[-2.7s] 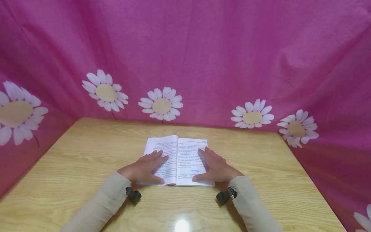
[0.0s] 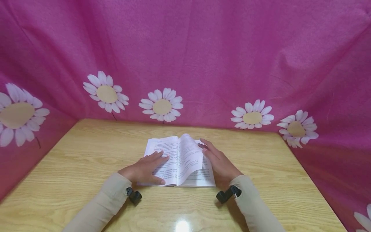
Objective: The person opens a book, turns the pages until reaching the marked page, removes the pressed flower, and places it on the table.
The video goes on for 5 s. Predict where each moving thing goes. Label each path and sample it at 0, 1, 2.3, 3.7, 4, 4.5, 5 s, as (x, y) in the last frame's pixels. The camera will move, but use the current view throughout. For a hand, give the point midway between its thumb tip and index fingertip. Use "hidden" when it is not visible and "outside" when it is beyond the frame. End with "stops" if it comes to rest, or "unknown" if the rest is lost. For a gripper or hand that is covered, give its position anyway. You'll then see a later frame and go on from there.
left hand: (170, 167) (170, 164) (160, 137) unknown
right hand: (202, 143) (189, 157) (171, 175) (183, 165) (194, 161) unknown

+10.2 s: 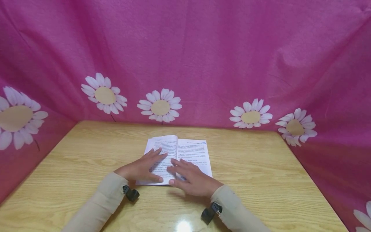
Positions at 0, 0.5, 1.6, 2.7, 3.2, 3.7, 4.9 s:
right hand: (172, 172) (189, 158) (199, 164) (198, 152) (200, 147) (199, 144) (176, 166)

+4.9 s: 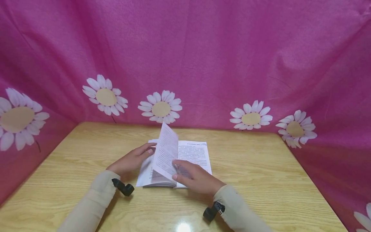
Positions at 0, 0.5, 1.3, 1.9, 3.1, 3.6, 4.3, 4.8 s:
left hand: (160, 146) (154, 139) (168, 163) unknown
right hand: (176, 167) (172, 173) (171, 175) (171, 177) (198, 165) (198, 166) (196, 159) (199, 147)

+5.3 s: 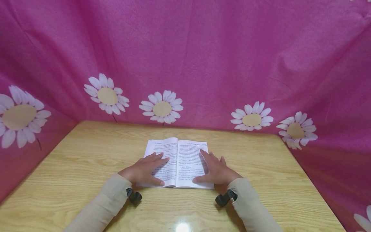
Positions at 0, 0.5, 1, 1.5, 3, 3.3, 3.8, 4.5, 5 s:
right hand: (198, 162) (196, 155) (197, 152) (191, 156) (173, 176) (172, 178) (172, 178) (200, 171) (202, 172)

